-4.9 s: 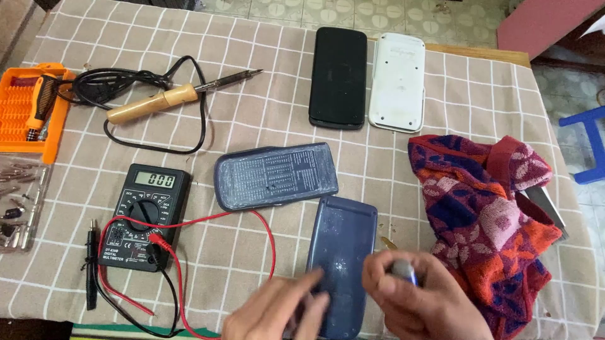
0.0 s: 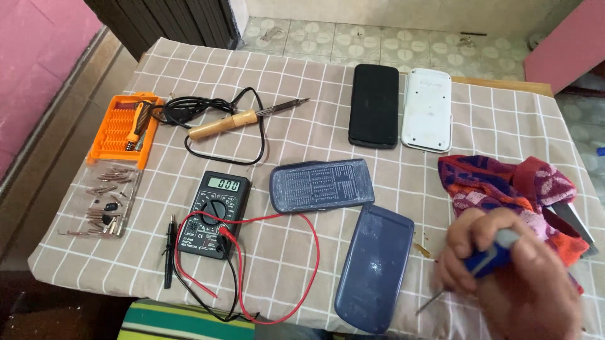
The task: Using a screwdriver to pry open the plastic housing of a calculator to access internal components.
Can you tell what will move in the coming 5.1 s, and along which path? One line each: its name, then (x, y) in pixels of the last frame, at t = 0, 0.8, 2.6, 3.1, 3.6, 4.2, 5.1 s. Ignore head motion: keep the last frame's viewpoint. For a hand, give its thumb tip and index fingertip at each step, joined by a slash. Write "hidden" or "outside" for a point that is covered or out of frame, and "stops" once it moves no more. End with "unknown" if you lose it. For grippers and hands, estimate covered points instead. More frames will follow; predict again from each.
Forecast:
blue-handled screwdriver: (477, 264) (492, 207) hidden (435, 150) (440, 145) (435, 165) (430, 150)
blue calculator body: (375, 268) (375, 268) (361, 256) (362, 250) stops
right hand: (517, 245)/(479, 247) (593, 139)/(593, 193) unknown

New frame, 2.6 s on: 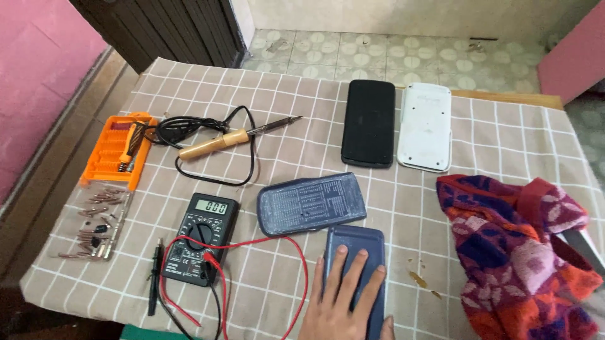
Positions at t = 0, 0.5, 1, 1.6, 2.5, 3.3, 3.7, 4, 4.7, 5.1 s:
blue-handled screwdriver: hidden (423, 185) (429, 179) (421, 204) (409, 194) (405, 194) (411, 182) (417, 174) (400, 207) (401, 212)
blue calculator body: (353, 288) (354, 280) (354, 279) (354, 277) (352, 279) (351, 275) (351, 270) (350, 266) (349, 260) (349, 258)
left hand: (390, 318)/(384, 267) (393, 309)/(385, 259) (395, 306)/(385, 260) (394, 302)/(384, 259) (395, 305)/(382, 262) (375, 281)/(381, 261) (379, 276)/(380, 259) (377, 271)/(378, 260) (376, 270)/(376, 254) (374, 263)/(377, 251)

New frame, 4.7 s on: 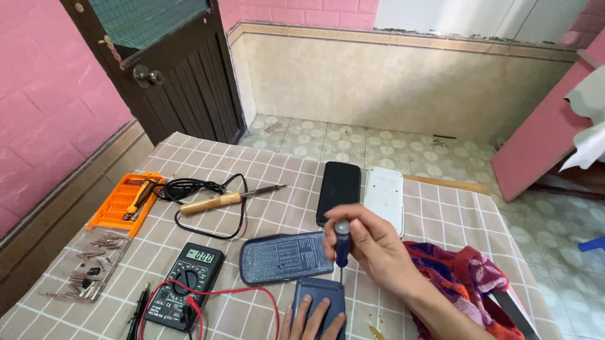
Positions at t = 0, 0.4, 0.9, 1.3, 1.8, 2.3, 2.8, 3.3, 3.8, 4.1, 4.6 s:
blue-handled screwdriver: (342, 250) (344, 255) (347, 245) (347, 244) (350, 242) (346, 261) (340, 267) (348, 262) (348, 256) (347, 265) (349, 262)
blue calculator body: (319, 321) (319, 319) (317, 306) (316, 296) (316, 322) (318, 330) (321, 337) stops
left hand: (342, 330)/(342, 313) (341, 324)/(343, 310) (344, 312)/(338, 300) (342, 298)/(333, 285) (344, 330)/(345, 311) outside/(343, 310) outside/(346, 315) stops
right hand: (352, 224)/(329, 223) (352, 228)/(327, 226) (354, 215)/(340, 217) (356, 209)/(340, 208) (361, 202)/(342, 203) (348, 226)/(331, 229) (329, 264)/(314, 235) (342, 242)/(323, 222) (356, 226)/(330, 222) (337, 252)/(323, 227) (344, 241)/(324, 220)

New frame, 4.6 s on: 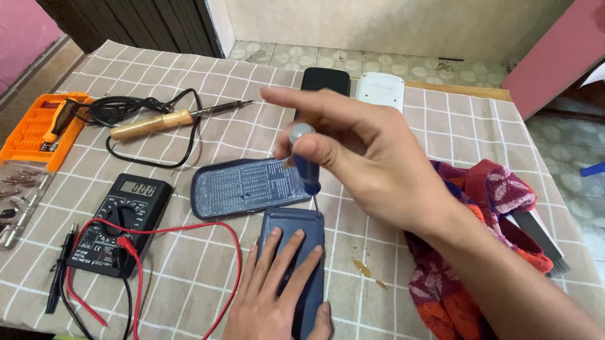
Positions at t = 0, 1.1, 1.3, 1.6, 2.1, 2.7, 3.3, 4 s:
blue-handled screwdriver: (308, 173) (311, 170) (316, 175) (316, 165) (327, 171) (319, 173) (320, 165) (322, 169)
right hand: (297, 138)/(266, 108) (300, 138)/(283, 113) (296, 136)/(290, 125) (306, 126)/(296, 102) (292, 146)/(317, 121) (292, 151)/(287, 110) (311, 139)/(295, 94) (304, 139)/(304, 92)

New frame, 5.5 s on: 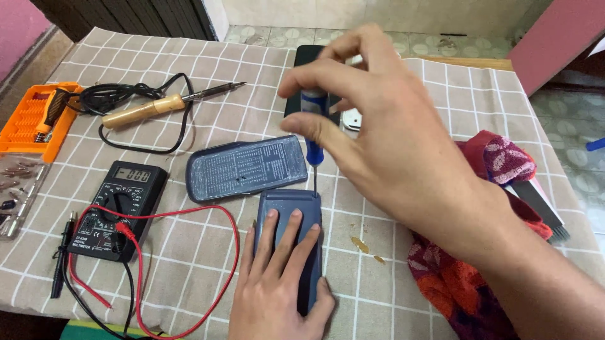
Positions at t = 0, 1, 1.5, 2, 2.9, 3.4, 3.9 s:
blue-handled screwdriver: (315, 142) (299, 148) (304, 151) (309, 142) (316, 138) (324, 129) (330, 132)
left hand: (321, 284)/(316, 226) (321, 283)/(316, 226) (324, 286)/(316, 229) (326, 287)/(317, 228) (305, 206)/(302, 192) stops
right hand: (284, 118)/(280, 94) (274, 128)/(272, 99) (278, 127)/(285, 98) (293, 112)/(282, 62) (302, 98)/(305, 102) (304, 112)/(308, 106) (309, 108)/(307, 98)

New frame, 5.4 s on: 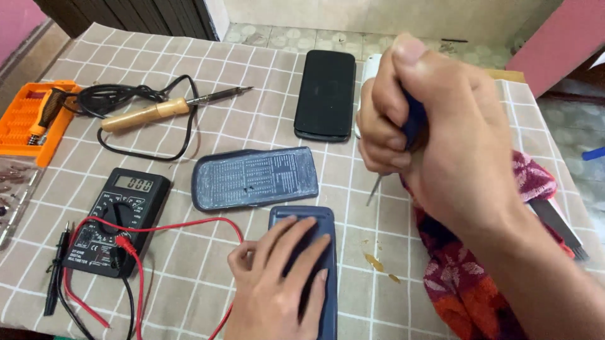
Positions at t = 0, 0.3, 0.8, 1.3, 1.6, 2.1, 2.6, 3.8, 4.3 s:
blue-handled screwdriver: (402, 142) (381, 154) (370, 160) (337, 173) (336, 162) (335, 163) (332, 172) (317, 196) (324, 189)
right hand: (400, 54)/(400, 116) (385, 100)/(394, 139) (376, 111)/(384, 154) (311, 122)/(286, 115) (340, 90)/(317, 138) (340, 98)/(313, 148) (334, 121)/(313, 156) (310, 166)/(298, 207) (308, 168)/(290, 175)

